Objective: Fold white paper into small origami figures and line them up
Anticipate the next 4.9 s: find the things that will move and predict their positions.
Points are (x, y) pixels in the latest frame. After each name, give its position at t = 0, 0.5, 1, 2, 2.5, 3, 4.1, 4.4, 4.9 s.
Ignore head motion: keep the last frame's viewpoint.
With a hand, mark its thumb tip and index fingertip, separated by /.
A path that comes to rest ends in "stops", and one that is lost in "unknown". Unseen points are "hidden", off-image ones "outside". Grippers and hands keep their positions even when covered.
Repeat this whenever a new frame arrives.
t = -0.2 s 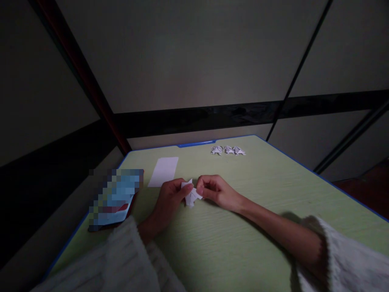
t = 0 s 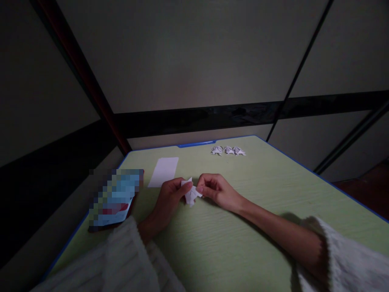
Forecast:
white origami figure: (190, 192) (193, 178) (193, 177) (197, 184) (196, 186) (196, 184) (196, 186) (195, 184) (198, 175)
left hand: (193, 184)/(191, 194) (197, 186)/(196, 184) (194, 184)/(193, 188) (193, 184)/(193, 174) (192, 187)/(196, 176) (190, 183)/(195, 174) (191, 185)/(191, 177) (190, 183)/(190, 171) (187, 180)/(186, 175)
right hand: (195, 189)/(201, 194) (197, 182)/(203, 186) (197, 180)/(202, 181) (202, 181)/(205, 184) (200, 183)/(204, 186) (201, 181)/(205, 185) (201, 182)/(205, 186) (200, 180)/(205, 184) (205, 173)/(209, 178)

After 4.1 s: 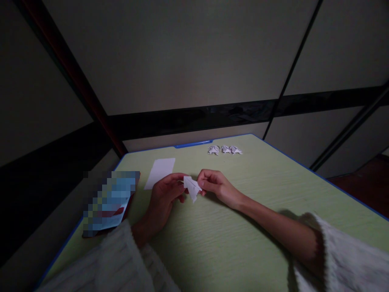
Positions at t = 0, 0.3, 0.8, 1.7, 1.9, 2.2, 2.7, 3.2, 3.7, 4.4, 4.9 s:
white origami figure: (192, 187) (191, 185) (194, 176) (200, 167) (199, 167) (205, 162) stops
left hand: (187, 186)/(187, 178) (186, 185)/(186, 173) (183, 182)/(182, 177) (189, 183)/(189, 179) (198, 174)/(193, 170) (206, 166)/(201, 164) stops
right hand: (196, 183)/(201, 187) (195, 181)/(201, 185) (201, 174)/(205, 178) (206, 169)/(208, 168) (206, 169)/(207, 167) (216, 161)/(215, 161) (218, 153)/(218, 154) (222, 148)/(224, 151) (222, 149)/(223, 151) (220, 154)/(218, 149) (221, 150)/(217, 147)

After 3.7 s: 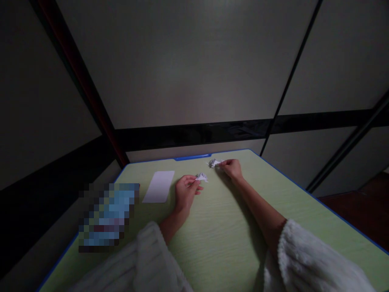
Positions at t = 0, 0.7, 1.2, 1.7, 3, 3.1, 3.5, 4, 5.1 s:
white origami figure: (201, 178) (202, 177) (202, 177) (202, 177) (206, 163) stops
left hand: (201, 181)/(197, 179) (201, 181)/(197, 179) (201, 181)/(197, 179) (201, 180)/(197, 179) (200, 160)/(196, 158) (201, 163)/(201, 162) (202, 163)/(202, 162) (204, 185)/(209, 183) (162, 202)/(168, 201)
right hand: (219, 165)/(220, 167) (217, 170)/(215, 165) (218, 167)/(215, 162) (208, 172)/(207, 173) (232, 161)/(228, 163) (232, 161)/(228, 162) (234, 162)/(229, 163) (221, 172)/(217, 174) (189, 217)/(190, 222)

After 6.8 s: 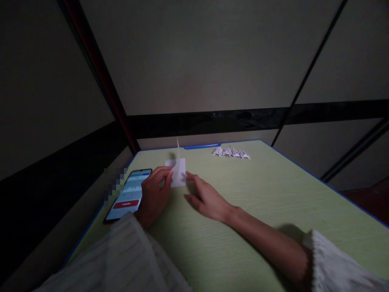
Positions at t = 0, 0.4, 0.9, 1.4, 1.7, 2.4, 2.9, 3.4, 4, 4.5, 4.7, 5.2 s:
white paper sheet: (177, 161) (207, 172) (200, 197) (192, 187) (184, 178) (183, 177) (184, 184) (186, 189) (187, 197) (190, 187) (195, 191) (197, 191)
left hand: (172, 174)/(176, 176) (187, 179)/(184, 184) (200, 191)/(199, 191) (192, 185)/(192, 185) (184, 179)/(185, 181) (184, 177)/(185, 179) (180, 178)/(180, 180) (181, 178)/(177, 175) (183, 180)/(180, 180) (185, 180)/(183, 180) (192, 185)/(190, 183) (193, 185)/(191, 184)
right hand: (189, 197)/(186, 176) (214, 165)/(212, 163) (201, 183)/(201, 183) (200, 185)/(204, 176) (202, 182)/(201, 181) (201, 192)/(199, 193) (199, 203)/(202, 208) (199, 204)/(199, 207) (199, 209)/(194, 207) (199, 192)/(202, 193) (201, 185)/(205, 187) (201, 183)/(206, 186)

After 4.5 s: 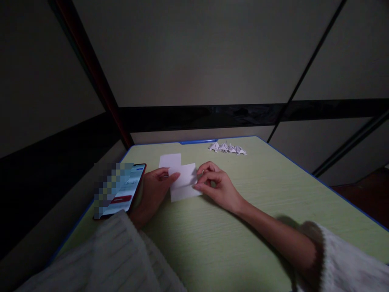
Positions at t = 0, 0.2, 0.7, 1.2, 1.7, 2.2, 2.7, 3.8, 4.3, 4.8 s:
white paper sheet: (185, 182) (190, 186) (192, 186) (195, 177) (194, 180) stops
left hand: (180, 175)/(178, 174) (187, 180)/(185, 178) (188, 180)/(186, 179) (183, 176)/(183, 176) (188, 179)/(188, 182) (189, 183)/(178, 181) (186, 177)/(187, 173) stops
right hand: (194, 187)/(197, 188) (196, 180)/(200, 182) (197, 178)/(201, 181) (203, 169)/(206, 174) (200, 172)/(204, 176) stops

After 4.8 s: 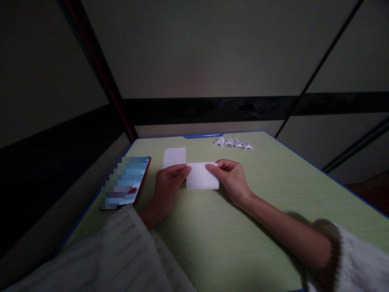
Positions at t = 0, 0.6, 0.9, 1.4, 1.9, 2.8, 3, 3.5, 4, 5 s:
white paper sheet: (202, 176) (201, 176) (197, 175) (198, 175) (207, 182) (205, 191) (202, 183) (199, 177) stops
left hand: (193, 168)/(195, 168) (191, 167)/(194, 170) (187, 165)/(190, 171) (187, 166)/(190, 171) (199, 182)/(201, 170) (201, 183)/(197, 191) (196, 177)/(194, 184) (193, 172)/(191, 180) (193, 171)/(191, 179) (197, 176)/(190, 186)
right hand: (208, 165)/(214, 172) (207, 167)/(213, 172) (209, 166)/(211, 168) (210, 164)/(215, 169) (212, 164)/(219, 161) (202, 176)/(208, 163) (201, 178)/(207, 163) (204, 172)/(212, 161) (209, 165)/(214, 162) (207, 165)/(212, 173)

